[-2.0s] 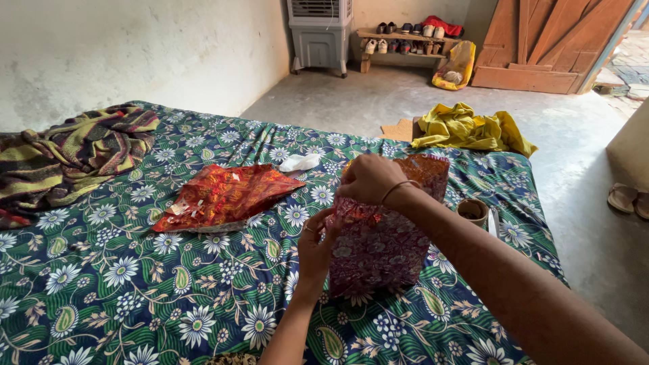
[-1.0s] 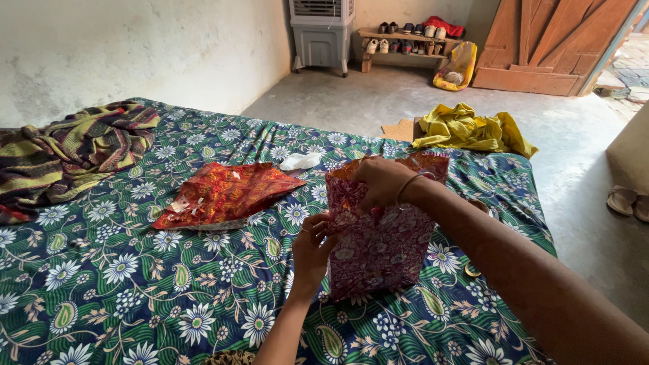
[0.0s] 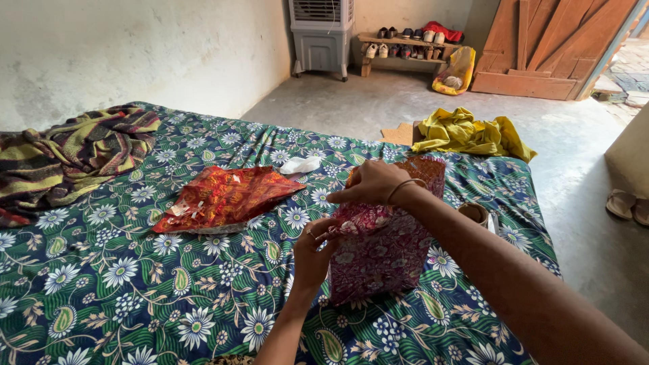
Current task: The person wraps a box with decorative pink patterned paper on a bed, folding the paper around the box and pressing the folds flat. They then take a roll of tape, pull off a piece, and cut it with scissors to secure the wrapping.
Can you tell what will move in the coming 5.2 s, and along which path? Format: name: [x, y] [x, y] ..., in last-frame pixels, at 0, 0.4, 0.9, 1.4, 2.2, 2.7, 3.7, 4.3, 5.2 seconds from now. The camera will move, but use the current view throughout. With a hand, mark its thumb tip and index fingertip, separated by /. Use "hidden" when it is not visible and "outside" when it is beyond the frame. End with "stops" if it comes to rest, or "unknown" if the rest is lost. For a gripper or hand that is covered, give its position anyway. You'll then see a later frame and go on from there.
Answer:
left hand: [340, 239]/[339, 222] [337, 239]/[338, 223] [339, 240]/[342, 223] [340, 243]/[348, 222] [343, 242]/[353, 222] [339, 236]/[347, 218] [343, 238]/[345, 216] [347, 242]/[348, 213] [349, 239]/[349, 218]
right hand: [333, 204]/[356, 199] [348, 194]/[361, 191] [350, 210]/[366, 199] [358, 206]/[368, 194] [351, 208]/[369, 199] [366, 165]/[367, 160] [369, 192]/[380, 187] [371, 202]/[372, 194] [368, 202]/[369, 198]

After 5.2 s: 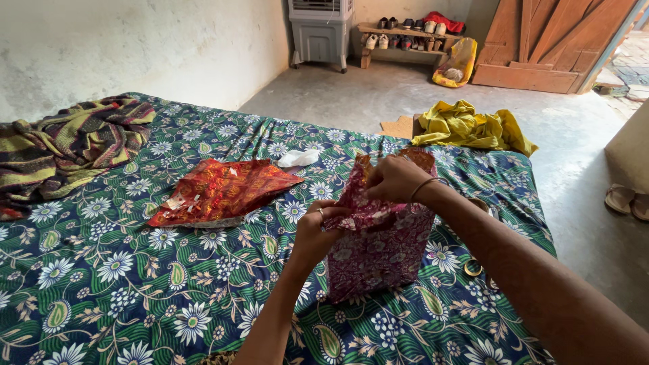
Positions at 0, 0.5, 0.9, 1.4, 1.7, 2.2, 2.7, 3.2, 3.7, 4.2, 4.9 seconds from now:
right hand: [368, 194]/[368, 190] [415, 132]/[412, 125] [449, 195]/[446, 183] [437, 211]/[436, 184] [429, 213]/[431, 194] [419, 206]/[413, 194] [429, 156]/[415, 146] [467, 165]/[426, 176] [428, 158]/[424, 152] [439, 215]/[435, 199] [429, 212]/[422, 202]

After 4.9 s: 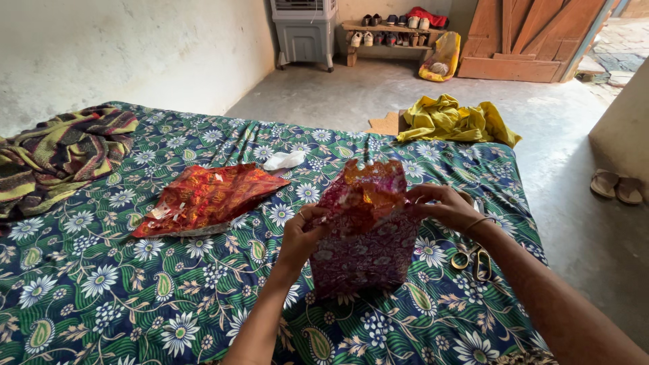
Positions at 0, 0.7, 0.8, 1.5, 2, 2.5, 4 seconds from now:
left hand: [331, 225]/[331, 215] [341, 215]/[339, 205] [343, 214]/[339, 203] [349, 208]/[343, 196] [353, 198]/[343, 179] [354, 206]/[355, 189] [324, 201]/[330, 172]
right hand: [411, 210]/[404, 200] [401, 209]/[392, 187] [399, 211]/[391, 189] [381, 203]/[371, 193] [382, 205]/[378, 196] [365, 204]/[361, 191] [378, 194]/[363, 174]

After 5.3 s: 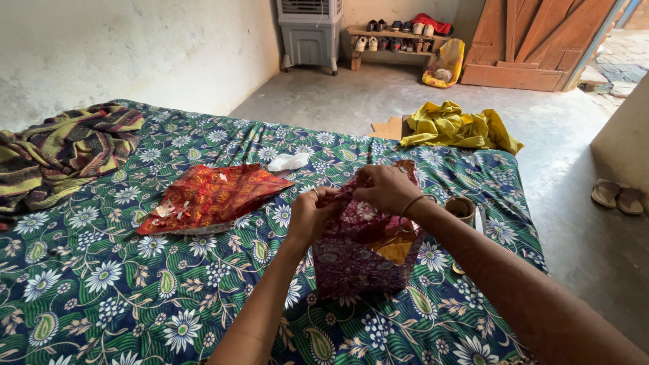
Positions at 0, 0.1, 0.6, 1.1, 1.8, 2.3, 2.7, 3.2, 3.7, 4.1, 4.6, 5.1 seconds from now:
left hand: [345, 199]/[343, 198] [346, 198]/[341, 200] [348, 200]/[347, 204] [347, 194]/[346, 193] [340, 177]/[324, 203] [336, 196]/[343, 188] [343, 194]/[348, 183] [345, 194]/[344, 187] [333, 210]/[324, 188] [335, 213]/[328, 203] [341, 218]/[333, 209] [334, 220]/[329, 208]
right hand: [353, 195]/[360, 186] [343, 191]/[358, 190] [354, 192]/[356, 186] [349, 197]/[354, 186] [359, 198]/[358, 190] [350, 206]/[353, 196] [343, 190]/[348, 185] [345, 184]/[352, 160] [355, 185]/[350, 184] [357, 194]/[351, 185] [382, 158]/[380, 152] [425, 224]/[401, 203]

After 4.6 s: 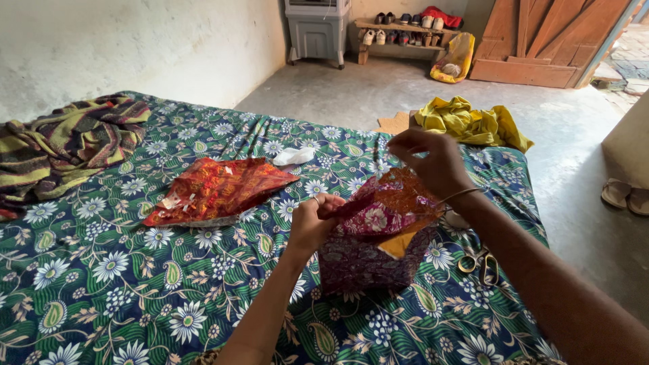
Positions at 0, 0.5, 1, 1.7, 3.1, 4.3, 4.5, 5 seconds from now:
left hand: [349, 213]/[341, 203] [342, 215]/[337, 202] [345, 207]/[330, 194] [355, 229]/[338, 204] [363, 197]/[357, 194] [369, 199]/[363, 189] [370, 199]/[364, 190] [370, 198]/[368, 192]
right hand: [394, 152]/[391, 146] [435, 221]/[411, 199] [426, 215]/[419, 212] [430, 223]/[421, 204] [390, 200]/[390, 186] [370, 164]/[375, 169] [371, 190]/[379, 181] [368, 196]/[368, 176]

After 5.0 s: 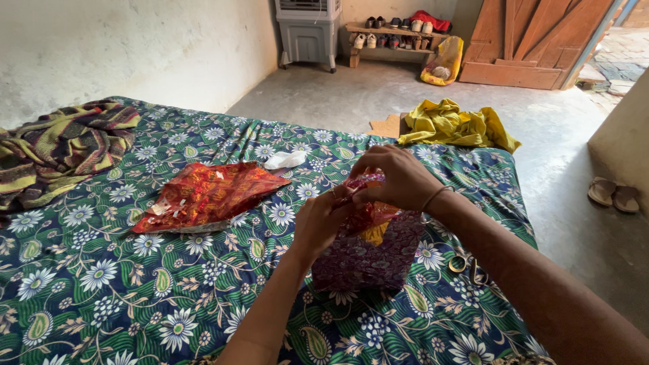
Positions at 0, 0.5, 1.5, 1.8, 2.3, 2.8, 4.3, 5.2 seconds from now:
left hand: [359, 201]/[357, 195] [358, 196]/[355, 202] [352, 190]/[343, 214] [350, 189]/[342, 213] [362, 209]/[354, 203] [357, 203]/[349, 190] [352, 206]/[348, 200] [355, 200]/[356, 203]
right hand: [356, 199]/[357, 179] [376, 230]/[367, 200] [367, 207]/[354, 193] [362, 195]/[363, 188] [367, 185]/[368, 180] [458, 171]/[419, 161] [406, 230]/[401, 197] [386, 205]/[382, 191]

